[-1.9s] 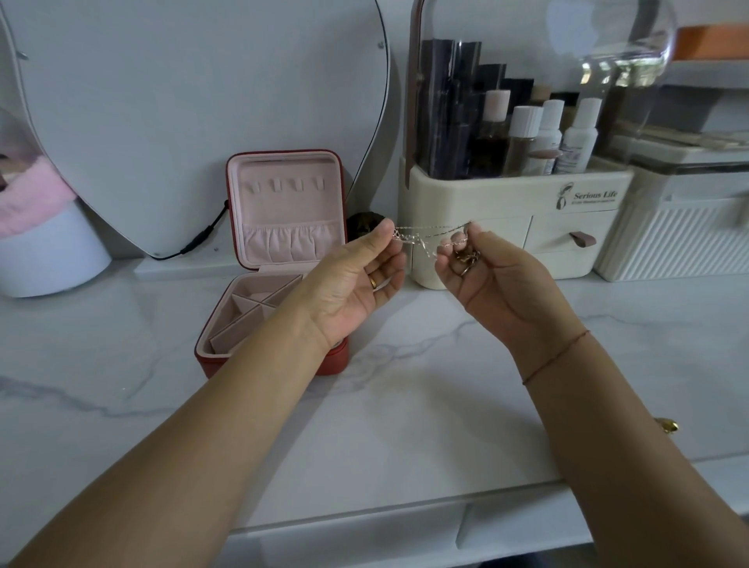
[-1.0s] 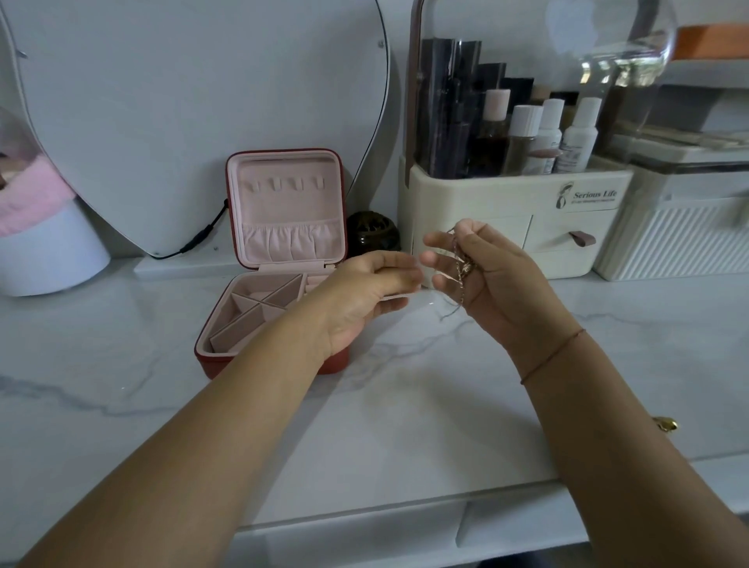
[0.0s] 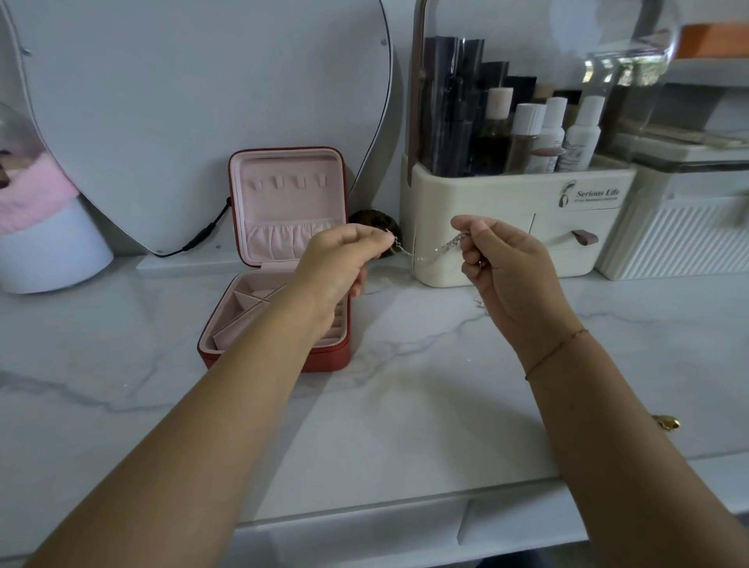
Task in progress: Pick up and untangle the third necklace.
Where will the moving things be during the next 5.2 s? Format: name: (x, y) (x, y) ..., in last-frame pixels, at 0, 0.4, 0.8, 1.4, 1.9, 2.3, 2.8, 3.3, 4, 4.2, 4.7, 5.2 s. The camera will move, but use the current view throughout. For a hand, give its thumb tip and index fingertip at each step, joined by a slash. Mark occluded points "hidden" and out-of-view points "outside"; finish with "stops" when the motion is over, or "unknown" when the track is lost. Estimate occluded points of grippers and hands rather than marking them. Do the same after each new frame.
tangled silver chain necklace: (428, 251) (429, 294) (425, 309) (416, 306) (407, 301) (405, 299) (413, 300) (406, 296) (412, 300) (417, 303) (410, 305) (406, 302)
left hand: (388, 237)/(391, 243) (422, 257)/(430, 248) (429, 265)/(426, 254) (409, 251)/(411, 251) (420, 260)/(423, 263) (415, 254)/(419, 253) (420, 263)/(427, 270) (411, 250)/(423, 259) (414, 253)/(423, 260) (413, 252)/(422, 255) (416, 267)/(416, 262) (410, 261)/(410, 283)
right hand: (469, 226)/(449, 223) (433, 242)/(429, 236) (426, 247)/(435, 245) (419, 256)/(412, 249) (417, 260)/(416, 247) (422, 252)/(423, 260) (427, 256)/(430, 263) (418, 262)/(421, 269) (419, 262)/(420, 275) (422, 260)/(421, 272) (421, 262)/(427, 264) (412, 262)/(416, 267)

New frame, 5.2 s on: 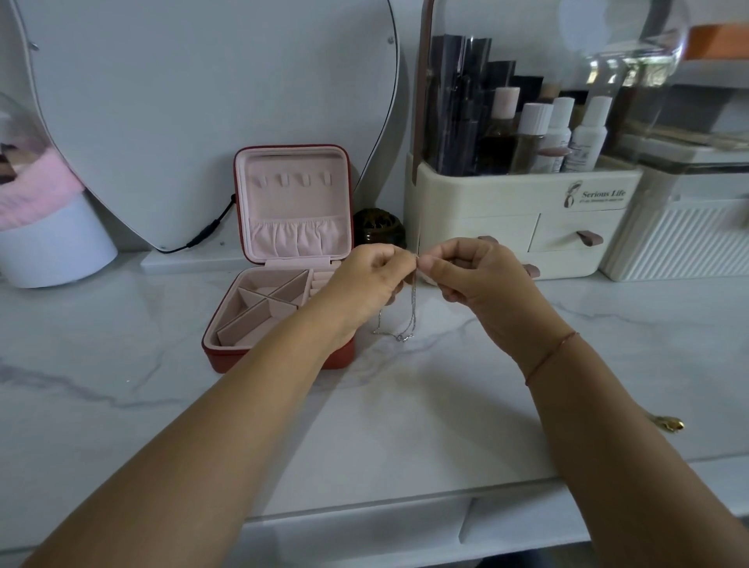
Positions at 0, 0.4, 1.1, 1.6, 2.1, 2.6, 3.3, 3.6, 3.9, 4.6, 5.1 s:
tangled silver chain necklace: (411, 301) (406, 300) (425, 286) (416, 245) (424, 246) (428, 296) (418, 294) (419, 297) (420, 293) (412, 237) (421, 239)
left hand: (415, 260)/(415, 281) (414, 255)/(420, 265) (419, 254)/(425, 261) (379, 206)/(378, 231) (396, 232)/(393, 255) (416, 253)/(419, 249) (416, 260)/(422, 255) (427, 261)/(419, 268) (422, 261)/(422, 264) (375, 230)/(383, 231) (396, 239)/(403, 246)
right hand: (417, 261)/(421, 266) (418, 267)/(421, 267) (436, 247)/(444, 256) (445, 248)/(455, 251) (467, 231)/(466, 235) (445, 240)/(425, 238) (425, 258)/(421, 253) (423, 260)/(424, 257) (433, 250)/(436, 250) (456, 230)/(449, 238) (472, 222)/(464, 234)

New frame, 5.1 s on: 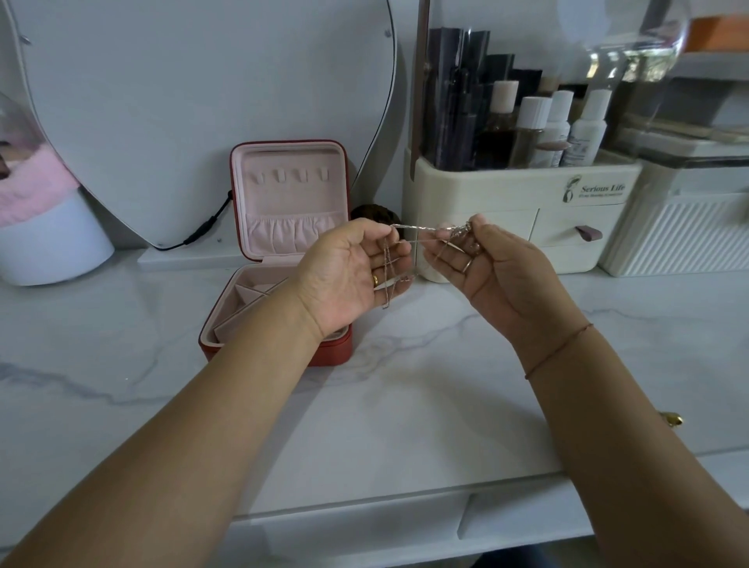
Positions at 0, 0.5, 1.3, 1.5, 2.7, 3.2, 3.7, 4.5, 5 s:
tangled silver chain necklace: (419, 234) (419, 239) (433, 237) (437, 240) (431, 275) (430, 292) (413, 272) (437, 257) (437, 290)
left hand: (394, 235)/(401, 241) (371, 203)/(380, 211) (370, 251)/(380, 247) (377, 250)/(375, 237) (416, 256)/(419, 253) (431, 261)/(431, 257) (409, 232)/(406, 253) (381, 213)/(370, 235) (438, 262)/(439, 253)
right hand: (471, 217)/(462, 229) (455, 229)/(452, 238) (503, 207)/(495, 214) (516, 209)/(507, 216) (457, 219)/(444, 224) (436, 232)/(431, 236) (441, 233)/(433, 238) (476, 223)/(472, 226) (434, 232)/(437, 238)

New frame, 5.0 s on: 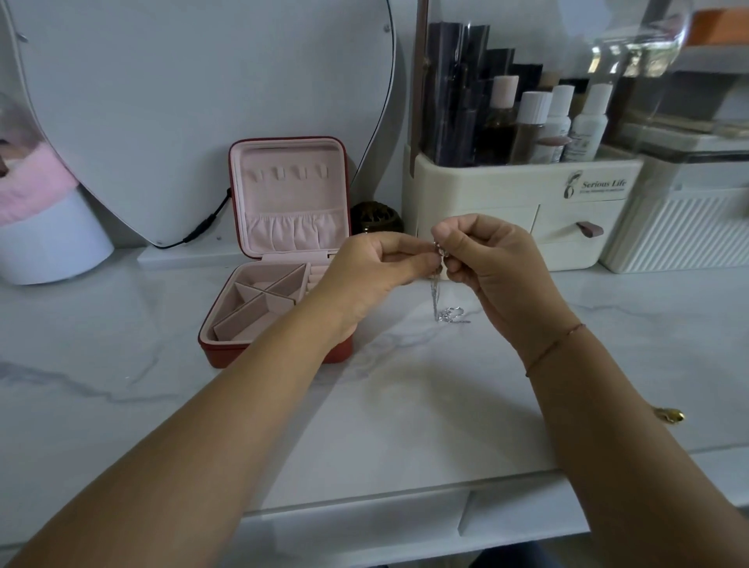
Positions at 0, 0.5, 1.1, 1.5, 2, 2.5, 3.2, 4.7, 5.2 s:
tangled silver chain necklace: (437, 287) (414, 289) (417, 292) (426, 290) (415, 235) (433, 237) (428, 245) (419, 302) (416, 297)
left hand: (437, 258)/(439, 249) (420, 246)/(425, 253) (413, 250)/(424, 257) (428, 254)/(427, 256) (371, 202)/(376, 211) (387, 214)/(400, 219) (370, 199)/(369, 215) (419, 258)/(420, 262) (419, 255)/(424, 256)
right hand: (433, 229)/(437, 235) (433, 246)/(430, 237) (422, 250)/(418, 257) (436, 241)/(437, 245) (448, 245)/(449, 255) (496, 230)/(485, 236) (487, 240)/(482, 246) (419, 256)/(417, 243) (424, 243)/(426, 236)

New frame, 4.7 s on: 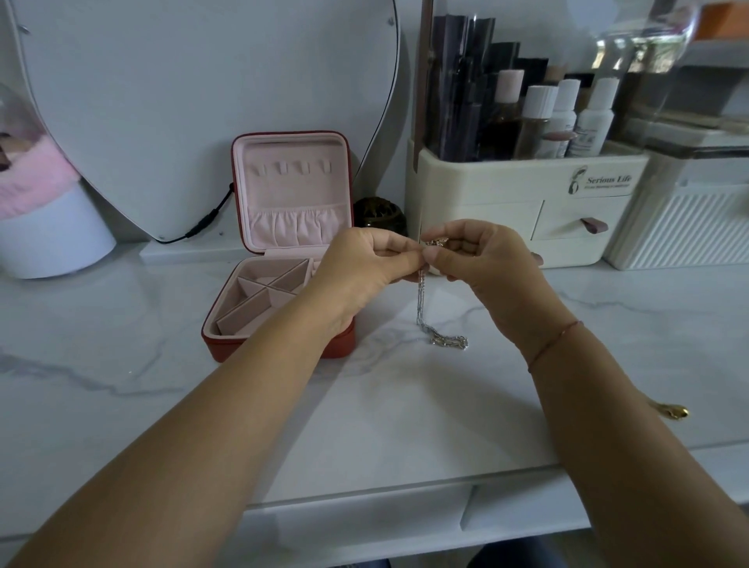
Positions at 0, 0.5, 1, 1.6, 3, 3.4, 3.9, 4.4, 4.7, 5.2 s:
tangled silver chain necklace: (423, 297) (420, 292) (425, 289) (430, 294) (424, 295) (429, 291) (430, 277) (430, 262) (443, 257) (420, 283)
left hand: (422, 253)/(423, 257) (423, 250)/(428, 251) (427, 245)/(439, 246) (438, 256)/(441, 246) (426, 265)/(421, 257) (421, 245)/(418, 263) (422, 221)/(410, 246) (410, 225)/(415, 236) (413, 226)/(422, 233) (411, 235)/(420, 228)
right hand: (422, 251)/(421, 237) (428, 238)/(430, 231) (435, 233)/(433, 229) (435, 242)/(429, 231) (429, 244)/(429, 234) (429, 237)/(436, 226) (434, 249)/(446, 232) (464, 228)/(474, 219) (464, 230)/(478, 221) (420, 244)/(414, 254)

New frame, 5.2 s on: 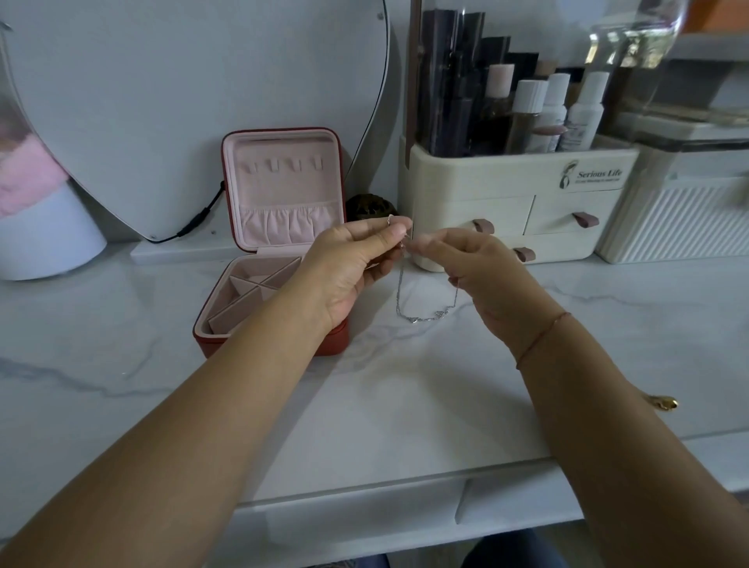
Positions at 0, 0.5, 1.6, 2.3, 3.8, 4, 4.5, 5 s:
tangled silver chain necklace: (412, 279) (417, 269) (399, 253) (420, 247) (379, 278) (388, 276) (397, 275) (388, 278)
left hand: (402, 231)/(411, 224) (400, 228)/(400, 234) (385, 206)/(391, 154) (366, 221)/(381, 203) (376, 193)/(357, 154) (389, 204)/(355, 158) (413, 247)/(391, 198) (389, 224)/(397, 225)
right hand: (412, 240)/(405, 250) (417, 228)/(421, 234) (403, 269)/(403, 261) (467, 227)/(454, 216) (382, 276)/(378, 274) (393, 249)/(399, 254) (415, 234)/(425, 243) (418, 249)/(416, 254)

